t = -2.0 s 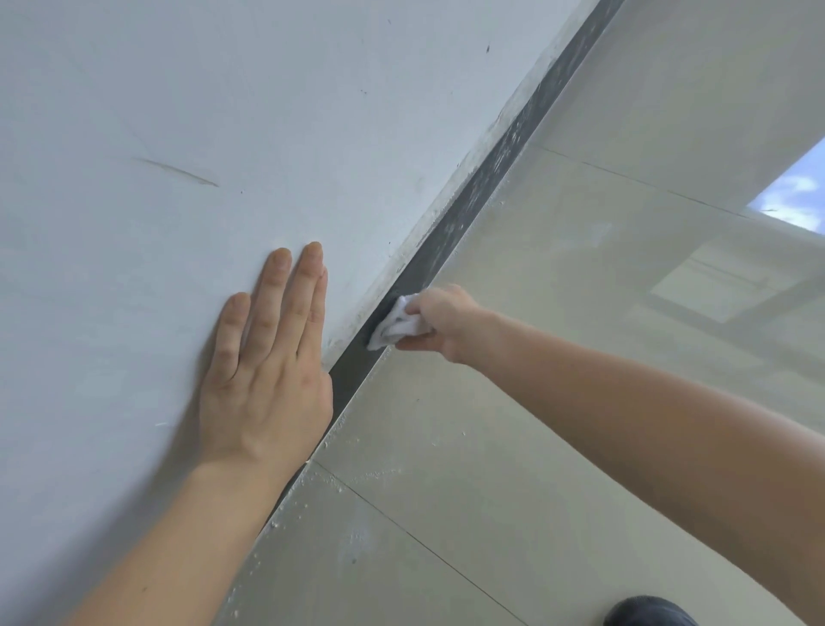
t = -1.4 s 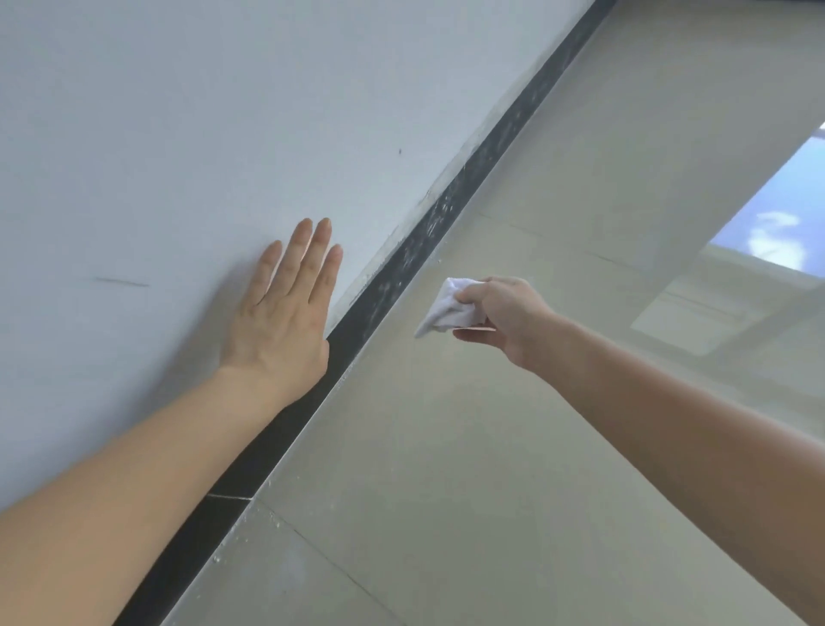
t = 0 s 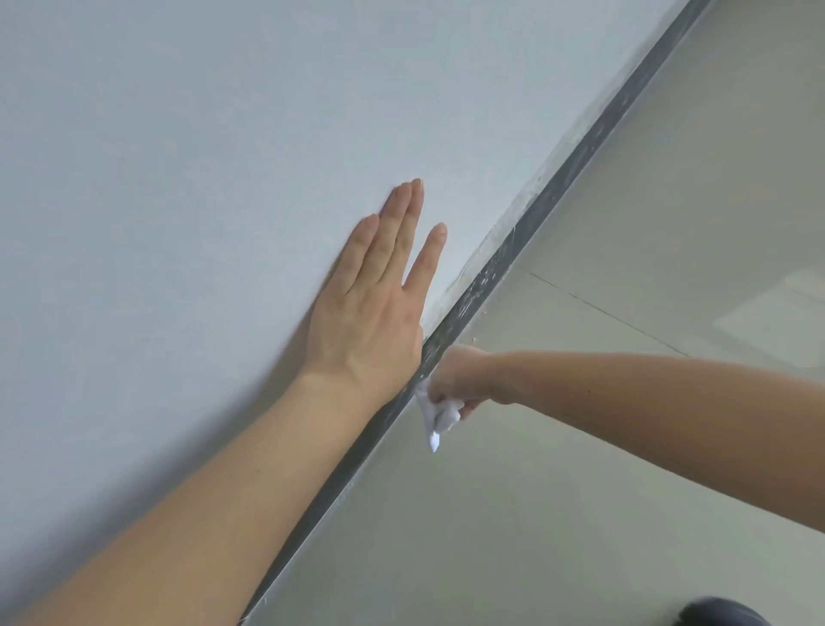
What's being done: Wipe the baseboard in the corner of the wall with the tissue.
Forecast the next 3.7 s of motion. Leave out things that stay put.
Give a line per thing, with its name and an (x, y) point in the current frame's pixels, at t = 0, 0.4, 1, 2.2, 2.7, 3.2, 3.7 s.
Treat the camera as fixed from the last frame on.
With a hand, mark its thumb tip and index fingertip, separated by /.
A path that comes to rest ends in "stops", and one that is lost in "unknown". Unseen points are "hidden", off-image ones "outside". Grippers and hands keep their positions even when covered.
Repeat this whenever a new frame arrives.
crumpled white tissue: (437, 416) (387, 458) (450, 373) (413, 380) (351, 490) (470, 336) (396, 396)
left hand: (395, 300)/(440, 210) (363, 340)/(394, 260) (352, 341)/(403, 263) (358, 345)/(397, 260) (355, 346)/(397, 263) (359, 346)/(399, 261) (365, 350)/(396, 261)
right hand: (431, 398)/(435, 391) (401, 446)/(393, 450) (467, 354)/(461, 360) (431, 376)/(428, 371) (368, 479)/(370, 471) (483, 329)/(493, 328) (414, 381)/(413, 377)

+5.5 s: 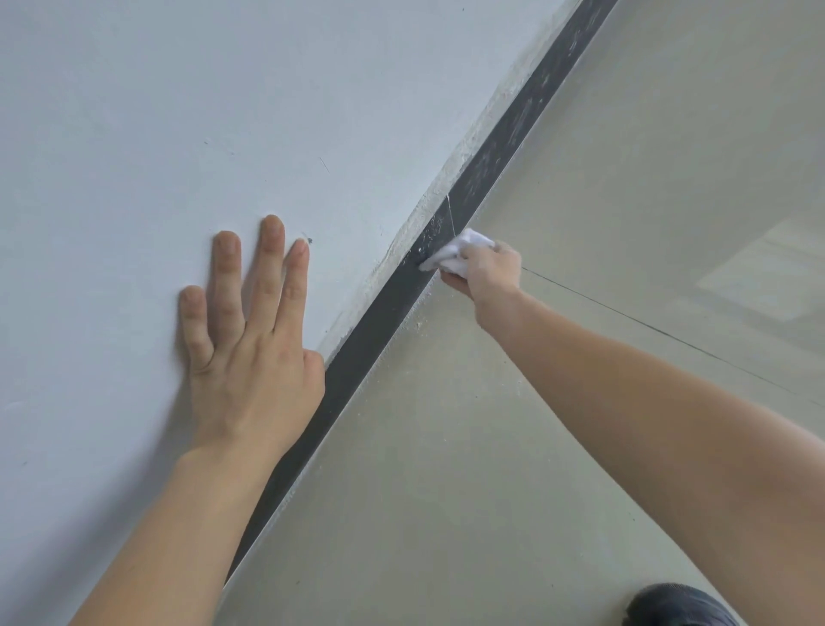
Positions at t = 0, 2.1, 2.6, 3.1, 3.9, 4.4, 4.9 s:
crumpled white tissue: (456, 253) (447, 215) (403, 287) (481, 224) (509, 153) (486, 157) (468, 223)
left hand: (277, 359)/(283, 242) (404, 200)/(414, 124) (430, 169)/(437, 109) (416, 167)/(424, 105) (436, 145)/(448, 85) (443, 134)/(453, 75) (463, 132)/(465, 71)
right hand: (462, 273)/(456, 255) (473, 193)/(463, 191) (423, 275)/(414, 270) (491, 213)/(497, 207) (525, 152)/(533, 142) (502, 142)/(498, 144) (479, 217)/(477, 210)

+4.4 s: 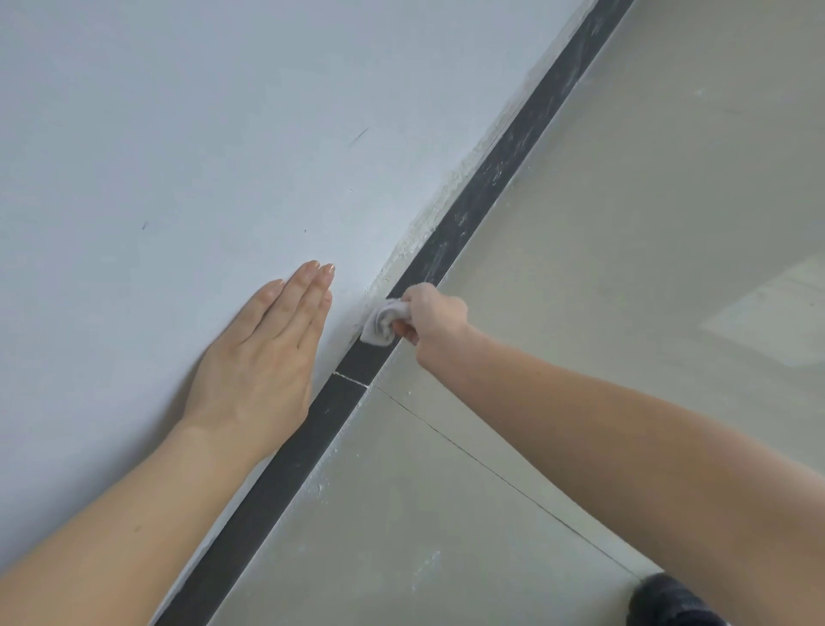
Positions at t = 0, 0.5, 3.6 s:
crumpled white tissue: (384, 320) (355, 404) (423, 323)
left hand: (296, 348)/(314, 275) (314, 350)/(327, 272) (396, 208)/(422, 133)
right hand: (401, 304)/(399, 304) (370, 393)/(365, 389) (431, 320)/(427, 326)

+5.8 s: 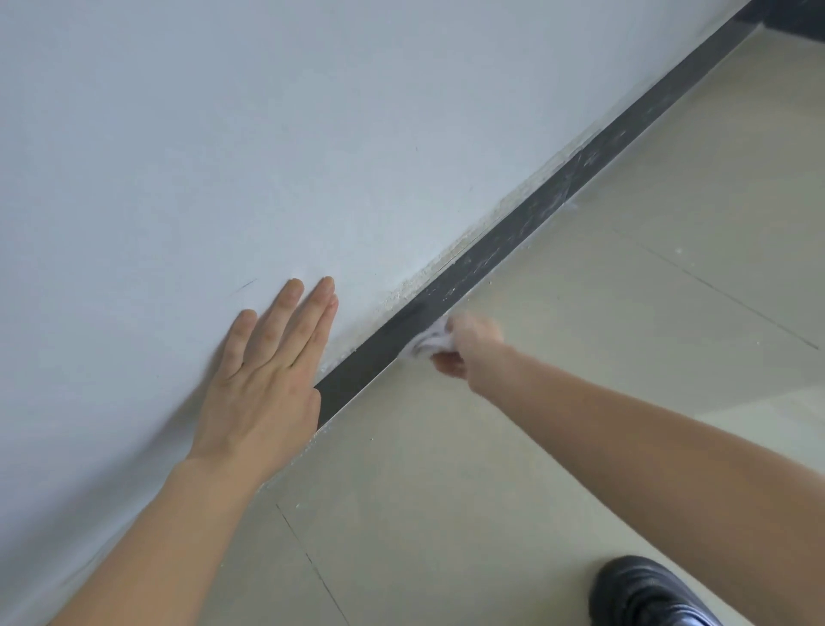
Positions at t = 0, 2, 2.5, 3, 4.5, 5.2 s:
crumpled white tissue: (432, 341) (489, 264) (406, 341) (535, 243) (525, 232) (466, 293)
left hand: (289, 376)/(321, 293) (354, 301)/(384, 214) (435, 231)/(486, 152) (456, 209)/(503, 131) (467, 215)/(497, 166) (445, 240)/(486, 181)
right hand: (445, 325)/(443, 326) (511, 245)/(507, 244) (420, 333)/(418, 330) (549, 239)/(548, 234) (539, 206)/(552, 207) (489, 279)/(471, 281)

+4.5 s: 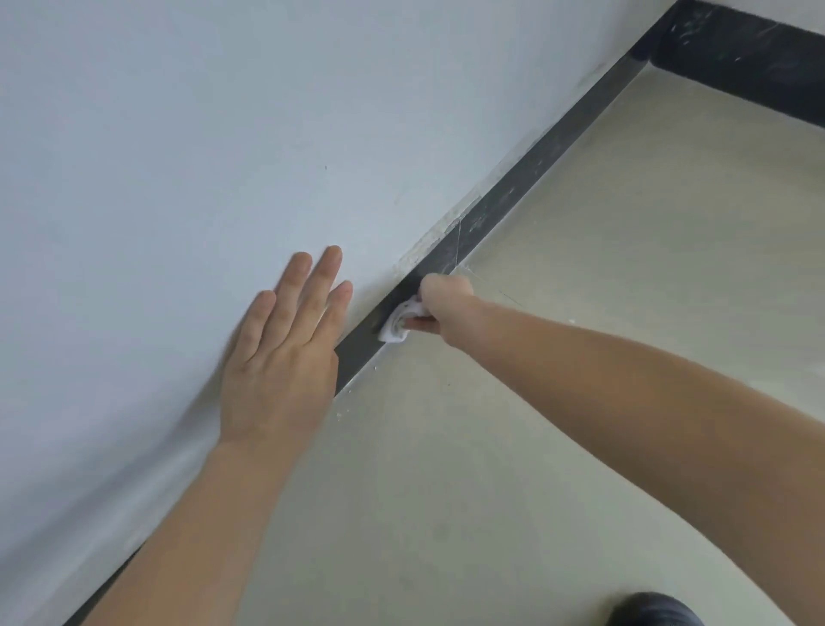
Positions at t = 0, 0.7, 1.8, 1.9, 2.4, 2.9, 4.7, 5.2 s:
crumpled white tissue: (402, 319) (341, 393) (451, 255) (437, 296) (433, 275) (404, 326) (499, 255) (470, 235)
left hand: (309, 331)/(339, 271) (292, 354)/(335, 282) (288, 344)/(332, 260) (292, 344)/(332, 260) (311, 350)/(336, 262) (304, 354)/(345, 270) (488, 158)/(518, 86) (543, 106)/(573, 50)
right hand: (419, 286)/(428, 292) (365, 376)/(349, 372) (469, 262)/(457, 253) (458, 295)/(438, 289) (448, 252)/(450, 249) (417, 315)/(413, 312) (510, 258)/(499, 247) (497, 211)/(497, 208)

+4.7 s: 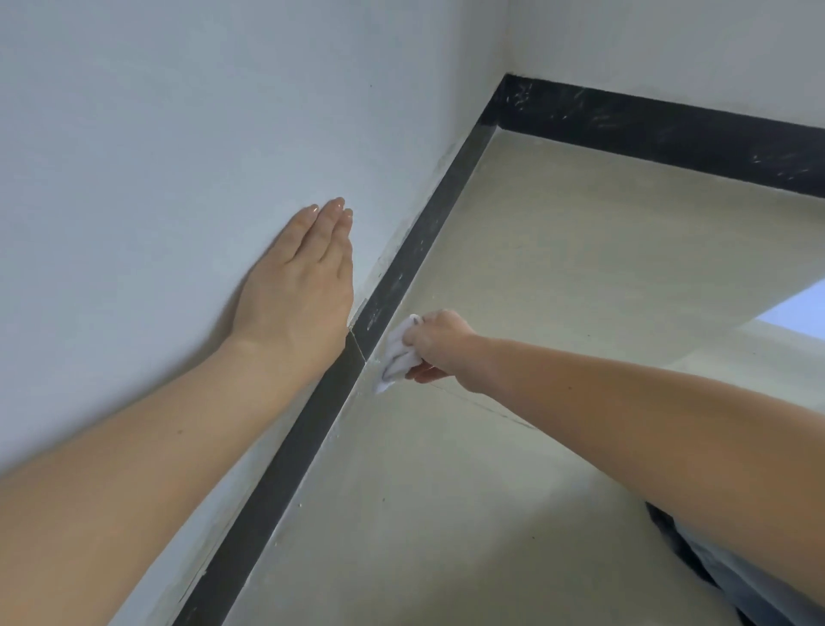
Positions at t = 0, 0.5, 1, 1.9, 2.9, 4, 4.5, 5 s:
crumpled white tissue: (398, 352) (368, 334) (391, 368) (365, 370) (374, 333) hidden (414, 271) (405, 265)
left hand: (349, 284)/(360, 211) (393, 220)/(408, 163) (397, 197)/(397, 152) (382, 199)/(391, 155) (380, 205)/(391, 161) (384, 215)/(400, 159) (386, 202)/(406, 153) (405, 189)/(421, 143)
right hand: (409, 355)/(397, 343) (389, 303)/(390, 297) (397, 349)/(391, 356) (382, 338)/(369, 347) (387, 314)/(380, 323) unknown

